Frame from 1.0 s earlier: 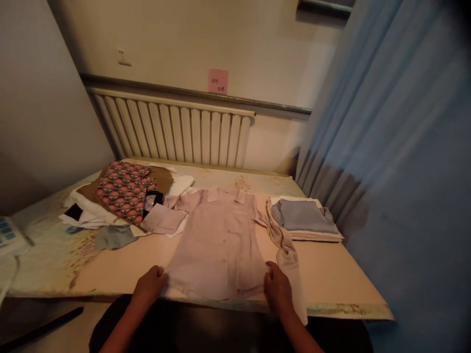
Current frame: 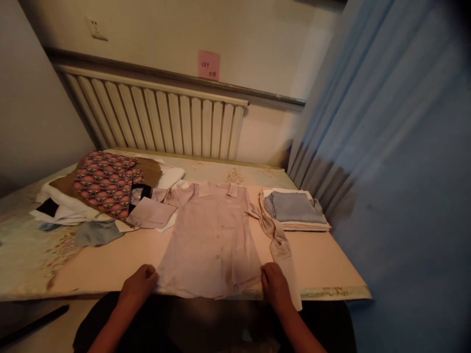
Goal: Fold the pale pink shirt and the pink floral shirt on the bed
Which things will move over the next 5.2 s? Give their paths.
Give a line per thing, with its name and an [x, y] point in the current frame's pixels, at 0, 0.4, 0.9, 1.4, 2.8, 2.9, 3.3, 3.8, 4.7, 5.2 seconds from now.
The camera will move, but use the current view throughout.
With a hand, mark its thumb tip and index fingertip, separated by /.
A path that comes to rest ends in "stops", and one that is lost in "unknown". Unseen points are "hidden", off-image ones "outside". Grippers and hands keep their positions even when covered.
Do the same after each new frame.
left hand: [154, 273]/[154, 277] [155, 275]/[154, 279] [153, 275]/[153, 280] [154, 275]/[153, 279] [209, 281]/[212, 285] [206, 275]/[207, 279] [205, 266]/[202, 274] [209, 269]/[209, 276] [221, 278]/[222, 258] [224, 266]/[224, 250]
right hand: [266, 271]/[261, 275] [267, 272]/[262, 276] [273, 275]/[269, 277] [270, 269]/[268, 273] [223, 298]/[221, 293] [224, 297]/[221, 294] [220, 292]/[219, 294] [210, 295]/[210, 294] [233, 278]/[231, 260] [241, 269]/[242, 253]

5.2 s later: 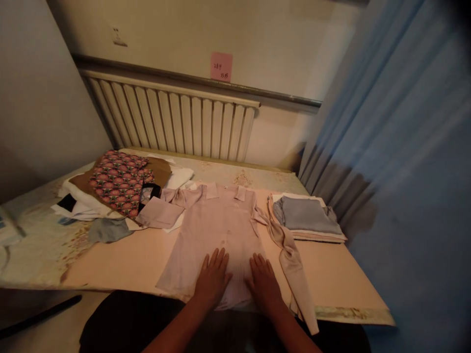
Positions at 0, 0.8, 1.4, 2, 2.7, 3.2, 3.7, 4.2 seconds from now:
right hand: [247, 277]/[249, 259] [253, 249]/[253, 239] [248, 252]/[249, 241] [249, 251]/[250, 241] [249, 250]/[249, 241] [250, 250]/[250, 240] [250, 250]/[249, 240] [286, 267]/[287, 258]

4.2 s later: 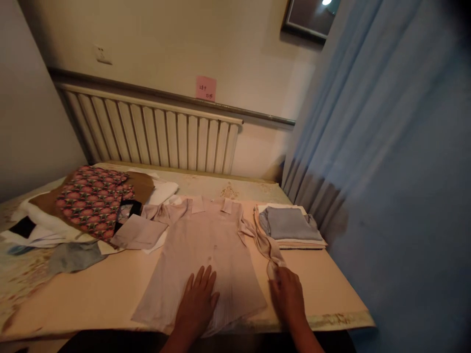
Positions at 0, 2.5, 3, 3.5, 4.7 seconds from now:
pale pink shirt: [205, 259] [203, 246] [204, 248] [202, 248] [187, 256]
right hand: [274, 280]/[275, 270] [240, 214]/[237, 215] [239, 210]/[236, 211] [227, 207]/[224, 207] [245, 274]/[246, 281]

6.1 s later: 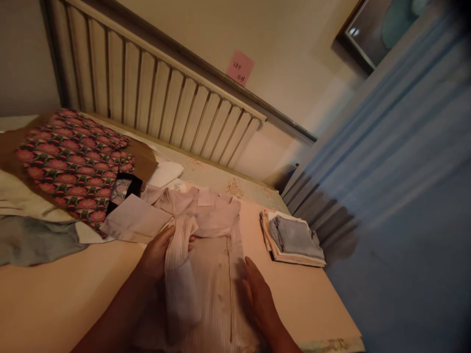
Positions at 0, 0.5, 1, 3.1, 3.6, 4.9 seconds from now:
pale pink shirt: [208, 265] [206, 262] [205, 260] [199, 252] [202, 248] [193, 260]
left hand: [178, 229]/[189, 228] [172, 230]/[179, 228] [172, 232]/[169, 235] unknown
right hand: [244, 282]/[241, 265] [229, 290]/[229, 268] [230, 290]/[229, 268] [233, 200]/[230, 201] [236, 215]/[233, 209] [227, 224]/[228, 217]

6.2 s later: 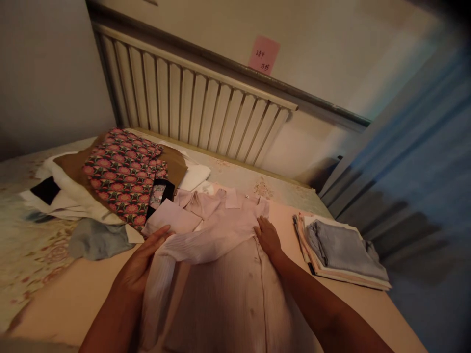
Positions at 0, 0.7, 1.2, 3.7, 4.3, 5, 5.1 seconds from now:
pale pink shirt: [222, 271] [219, 278] [221, 278] [237, 278] [232, 271] stops
left hand: [168, 241]/[169, 227] [189, 244]/[187, 232] [214, 247]/[213, 241] [212, 264]/[222, 264] [234, 281]/[238, 262] [223, 267]/[230, 257] [222, 267]/[229, 257]
right hand: [256, 227]/[257, 219] [170, 306]/[166, 286] [267, 330]/[260, 298] unknown

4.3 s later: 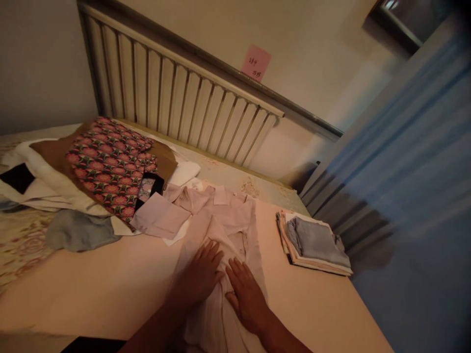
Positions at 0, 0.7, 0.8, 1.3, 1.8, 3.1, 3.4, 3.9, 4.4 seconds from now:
left hand: [220, 271]/[225, 254] [210, 258]/[217, 249] stops

